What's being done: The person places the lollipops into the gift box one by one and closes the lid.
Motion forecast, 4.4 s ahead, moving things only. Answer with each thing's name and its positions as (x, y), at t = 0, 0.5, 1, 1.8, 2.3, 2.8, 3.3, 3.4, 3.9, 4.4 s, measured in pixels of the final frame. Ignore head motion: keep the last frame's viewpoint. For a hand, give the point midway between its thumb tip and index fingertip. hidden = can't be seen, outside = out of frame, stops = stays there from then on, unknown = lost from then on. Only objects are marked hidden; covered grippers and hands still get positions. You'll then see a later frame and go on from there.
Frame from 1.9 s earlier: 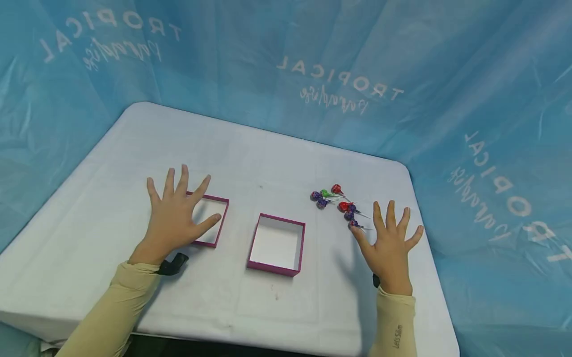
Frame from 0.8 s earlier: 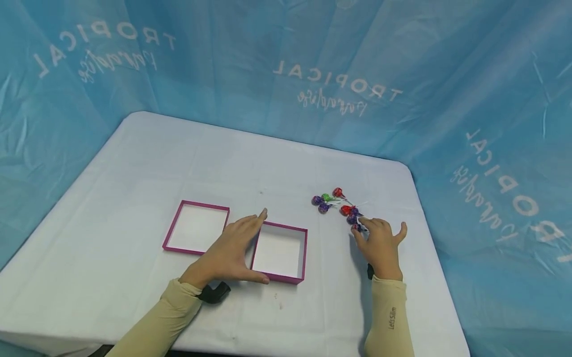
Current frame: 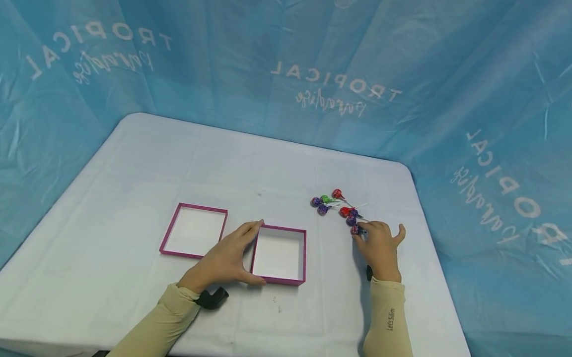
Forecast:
purple lollipop: (356, 230) (356, 228) (344, 230) (315, 226) (291, 237) (277, 244) (274, 253) (273, 256) (265, 260) (264, 260)
right hand: (358, 231) (357, 229) (345, 229) (317, 227) (293, 238) (277, 246) (275, 254) (274, 257) (266, 262) (264, 261)

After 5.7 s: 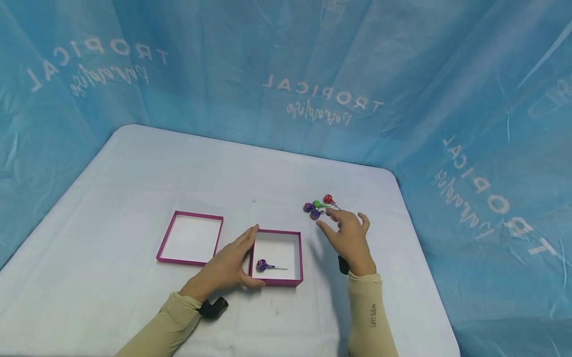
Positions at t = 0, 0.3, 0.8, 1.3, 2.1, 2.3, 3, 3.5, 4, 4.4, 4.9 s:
purple lollipop: (342, 223) (342, 223) (342, 223) (343, 223) (342, 222) (341, 222) (334, 225) (317, 226) (299, 228) (274, 238) (259, 250)
right hand: (323, 216) (342, 216) (346, 221) (345, 224) (344, 224) (344, 225) (335, 226) (318, 228) (300, 229) (275, 239) (260, 252)

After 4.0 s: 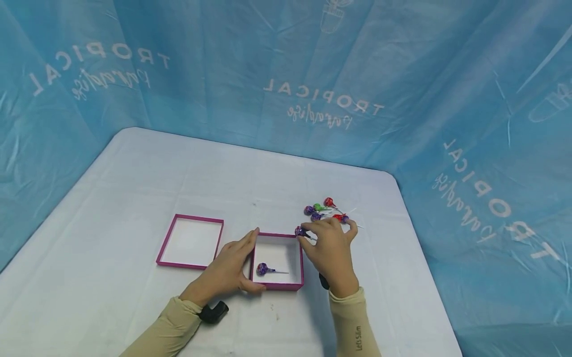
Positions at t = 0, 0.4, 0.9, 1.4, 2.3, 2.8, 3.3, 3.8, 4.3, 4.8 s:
purple lollipop: (299, 231) (275, 241) (260, 254) (260, 258) stops
right hand: (301, 232) (276, 243) (260, 256) (262, 261) (262, 264) (264, 264) (273, 243) (302, 221) (325, 217) (337, 217)

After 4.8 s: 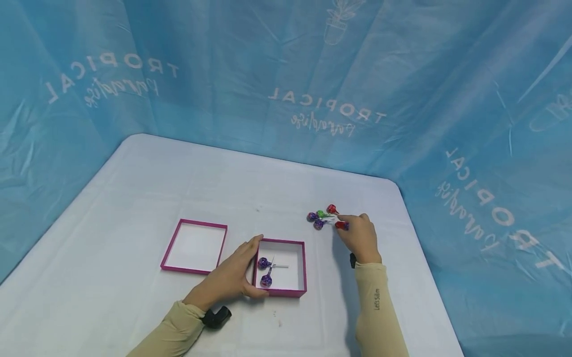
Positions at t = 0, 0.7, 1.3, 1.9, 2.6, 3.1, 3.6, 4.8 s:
red lollipop: (340, 225) (339, 225) (338, 223) (337, 223) (336, 222) (316, 223) (300, 225) (272, 245)
right hand: (340, 223) (340, 225) (342, 225) (339, 224) (336, 223) (317, 224) (301, 228) (272, 249)

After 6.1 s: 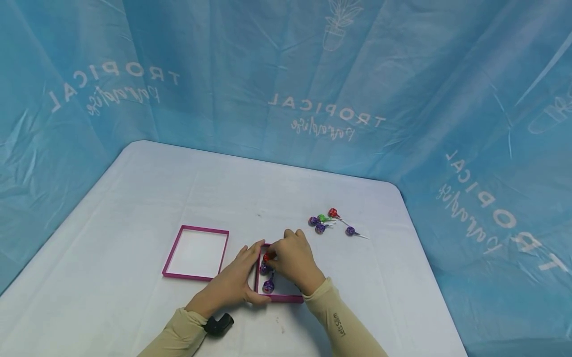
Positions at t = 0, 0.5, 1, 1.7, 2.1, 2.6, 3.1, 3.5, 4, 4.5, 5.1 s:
right hand: (266, 261) (266, 261) (267, 261) (280, 249) (306, 234) (330, 229) (354, 231) (357, 233) (353, 233) stops

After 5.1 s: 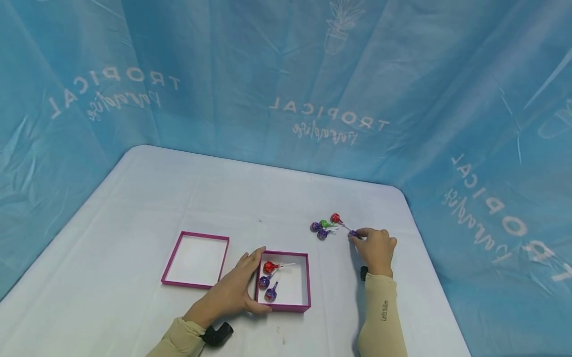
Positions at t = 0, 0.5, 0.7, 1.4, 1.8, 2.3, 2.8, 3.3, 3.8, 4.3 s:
purple lollipop: (353, 234) (352, 236) (349, 236) (320, 241) (301, 256) (284, 279) (274, 288) (273, 293) stops
right hand: (355, 236) (354, 238) (351, 238) (321, 243) (302, 260) (285, 283) (274, 293) (276, 297) (277, 300) (279, 301)

